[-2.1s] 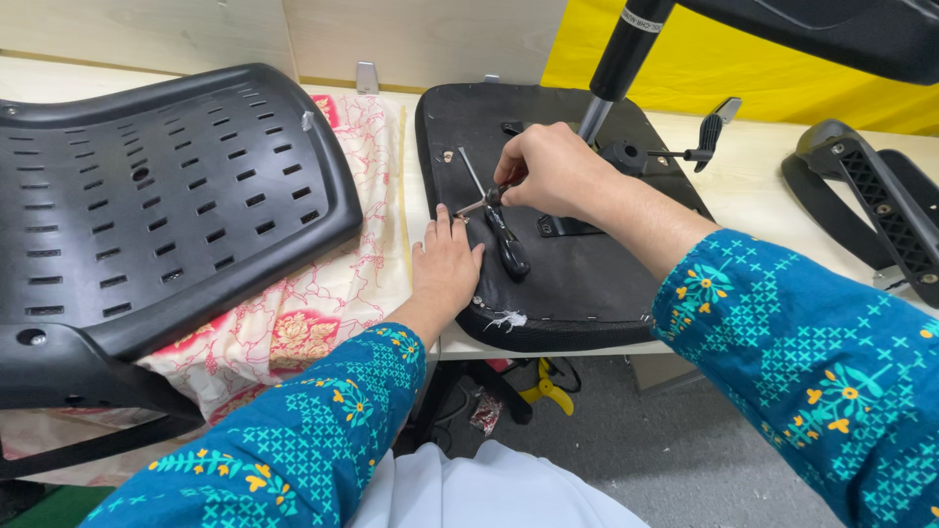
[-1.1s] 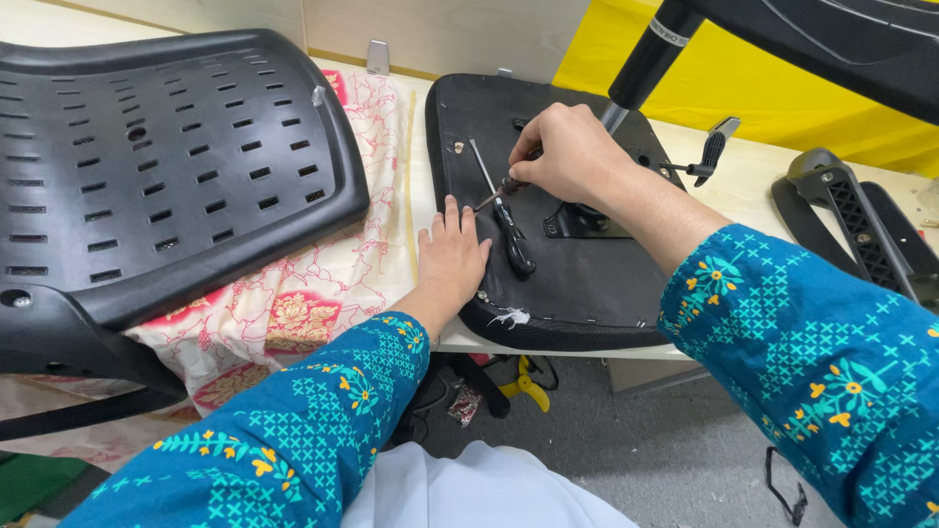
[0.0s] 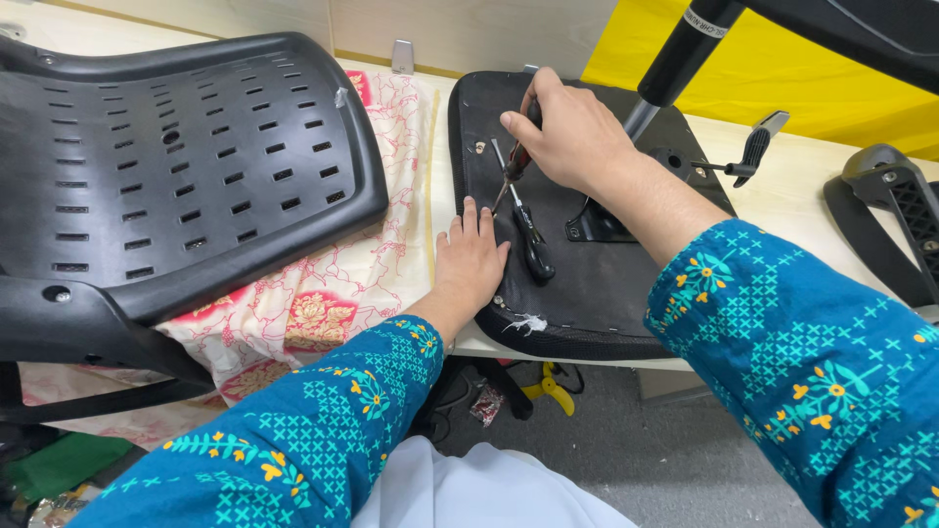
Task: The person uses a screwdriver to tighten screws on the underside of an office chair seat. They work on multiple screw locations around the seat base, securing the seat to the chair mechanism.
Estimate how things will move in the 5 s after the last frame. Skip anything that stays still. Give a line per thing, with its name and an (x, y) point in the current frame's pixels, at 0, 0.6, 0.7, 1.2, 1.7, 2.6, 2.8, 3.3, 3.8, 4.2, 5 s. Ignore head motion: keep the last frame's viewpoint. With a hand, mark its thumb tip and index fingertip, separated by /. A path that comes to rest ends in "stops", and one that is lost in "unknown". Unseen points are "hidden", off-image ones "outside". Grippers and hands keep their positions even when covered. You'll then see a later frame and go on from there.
red and black handled screwdriver: (518, 158) (525, 164) (525, 163) (526, 161) (524, 162) (520, 164) (519, 155) (530, 152) (535, 145) stops
left hand: (506, 248)/(483, 207) (503, 247)/(480, 212) (503, 248)/(480, 215) (503, 248)/(480, 218) (502, 248)/(477, 210) (506, 239)/(485, 209) (505, 211)/(490, 210) stops
right hand: (517, 119)/(538, 109) (532, 104)/(540, 108) (539, 106)/(528, 100) (542, 105)/(526, 69) (539, 109)/(524, 70) (507, 114)/(515, 119) (508, 103)/(523, 113) (535, 112)/(551, 98) (548, 115)/(542, 87) (529, 107)/(564, 100) (558, 116)/(546, 96)

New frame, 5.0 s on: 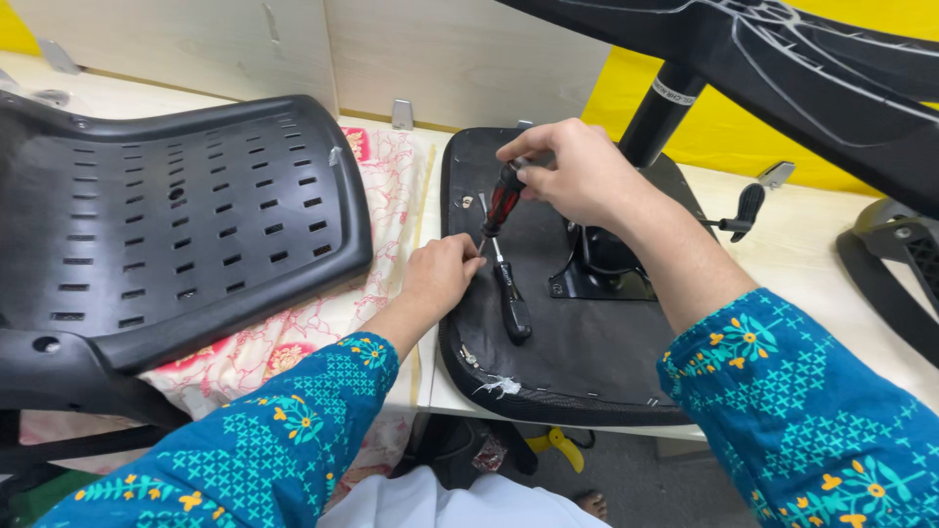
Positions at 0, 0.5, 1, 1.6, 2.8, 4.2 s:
right hand: (520, 175)/(510, 155) (520, 180)/(514, 159) (526, 186)/(526, 167) (513, 173)/(522, 165) (501, 178)/(531, 174) (520, 185)/(529, 154)

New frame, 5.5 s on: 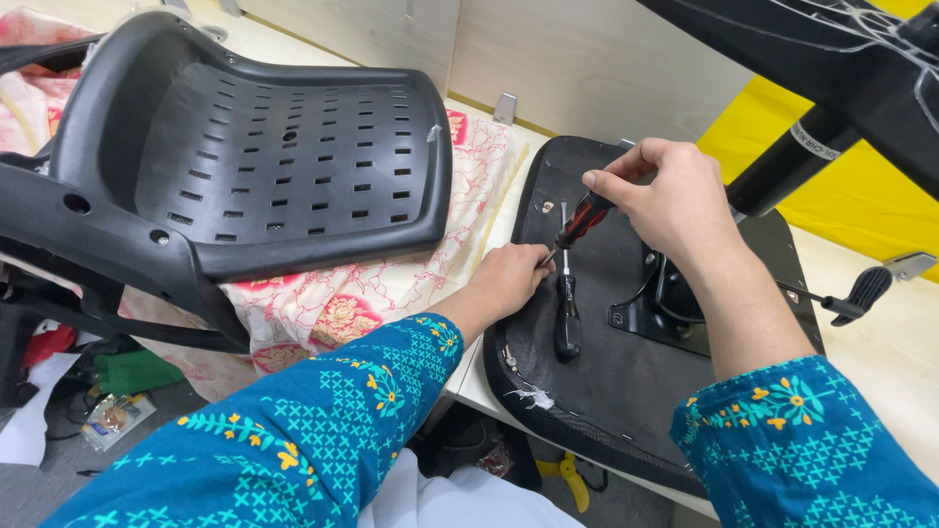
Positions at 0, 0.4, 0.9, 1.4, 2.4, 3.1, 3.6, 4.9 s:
red and black handled screwdriver: (582, 220) (586, 221) (593, 225) (602, 229) (603, 230) (597, 233) (579, 225) (578, 223)
left hand: (549, 269)/(548, 266) (556, 265)/(542, 262) (553, 270)/(546, 269) (555, 273)/(550, 267) (543, 284)/(538, 268) (548, 297)/(498, 256) stops
right hand: (591, 180)/(615, 183) (583, 188)/(612, 174) (604, 182)/(634, 194) (612, 192)/(639, 190) (618, 186)/(637, 200) (617, 181)/(636, 196) (589, 186)/(608, 185) (617, 172)/(600, 164)

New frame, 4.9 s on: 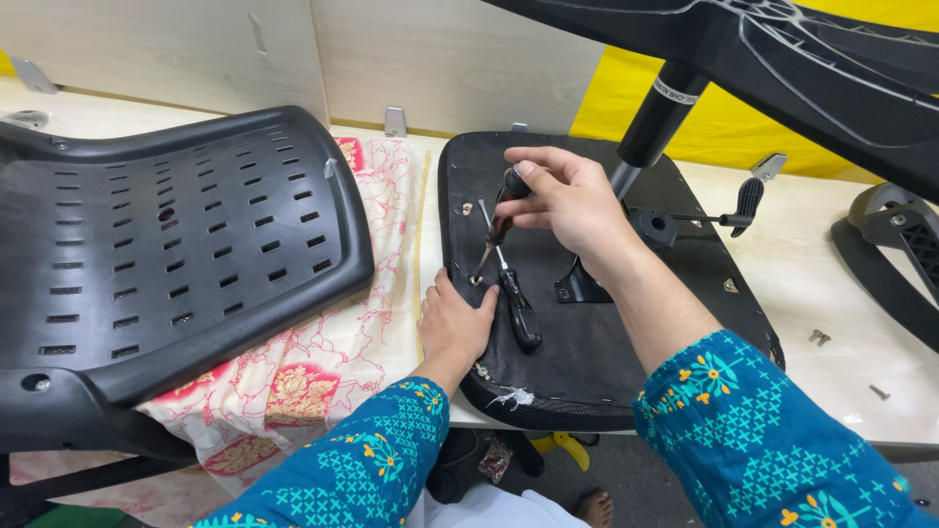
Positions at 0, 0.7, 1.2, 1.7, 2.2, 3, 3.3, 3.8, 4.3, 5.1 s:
right hand: (525, 162)/(506, 157) (537, 162)/(517, 150) (523, 168)/(523, 173) (511, 170)/(527, 170) (523, 177)/(513, 162) (513, 189)/(527, 187) (532, 170)/(521, 175) (505, 185)/(533, 185) (509, 176)/(508, 169) (506, 185)/(526, 184)

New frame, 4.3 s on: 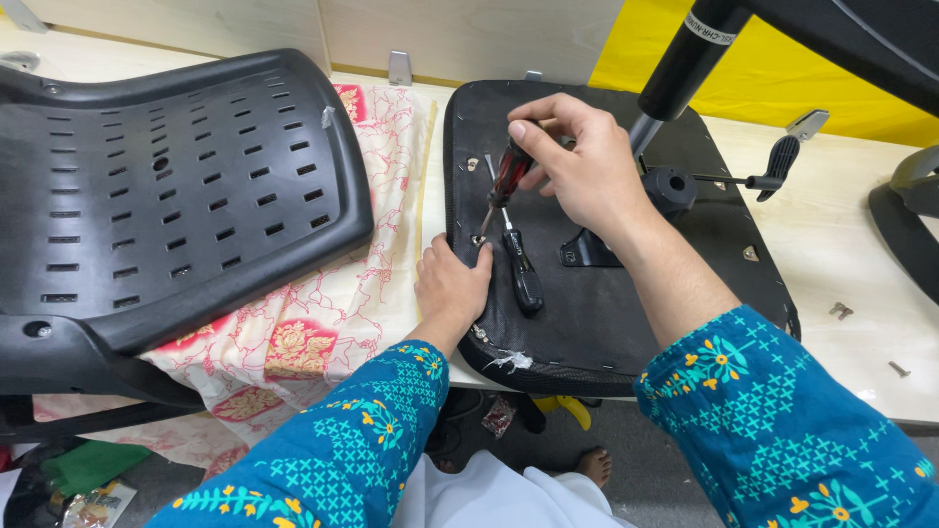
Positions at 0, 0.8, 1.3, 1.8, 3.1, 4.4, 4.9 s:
red and black handled screwdriver: (508, 177) (510, 186) (512, 183) (527, 182) (529, 193) (508, 193) (497, 191)
left hand: (490, 248)/(440, 238) (489, 248)/(441, 238) (491, 248)/(440, 238) (490, 245)/(442, 235) (489, 250)/(464, 213) (484, 254)/(467, 234) (478, 247)/(467, 235)
right hand: (520, 130)/(520, 122) (517, 140)/(540, 140) (543, 121)/(521, 111) (537, 117)/(537, 130) (535, 134)/(549, 141) (509, 146)/(540, 146) (496, 147)/(518, 145)

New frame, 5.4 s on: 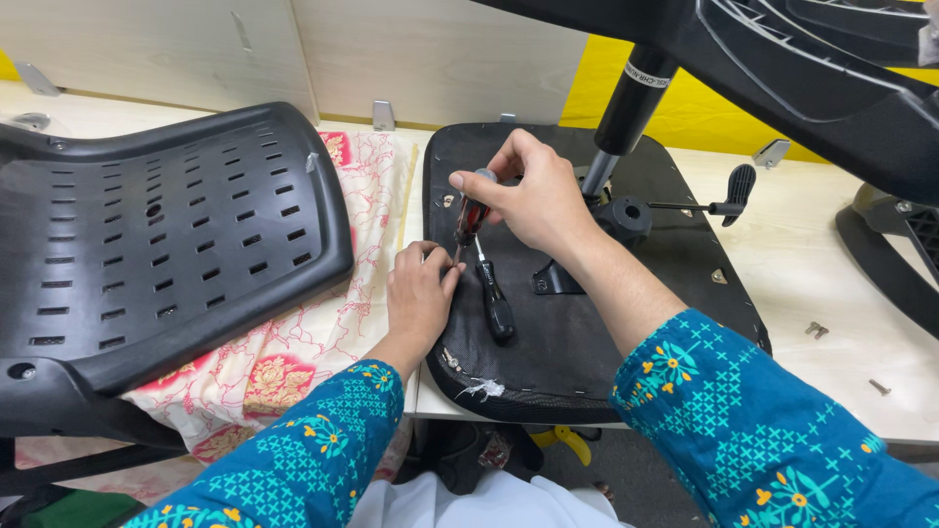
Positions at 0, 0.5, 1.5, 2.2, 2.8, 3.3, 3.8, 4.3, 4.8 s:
red and black handled screwdriver: (471, 219) (473, 214) (471, 218) (472, 211) (478, 208) (481, 202) (482, 206) (483, 204) (471, 211)
right hand: (457, 176)/(496, 178) (472, 180)/(491, 169) (491, 192)/(484, 165) (485, 175)/(488, 156) (488, 176)/(494, 156) (488, 178)/(490, 157) (497, 179)/(503, 158) (501, 178)/(498, 156) (481, 186)/(489, 162)

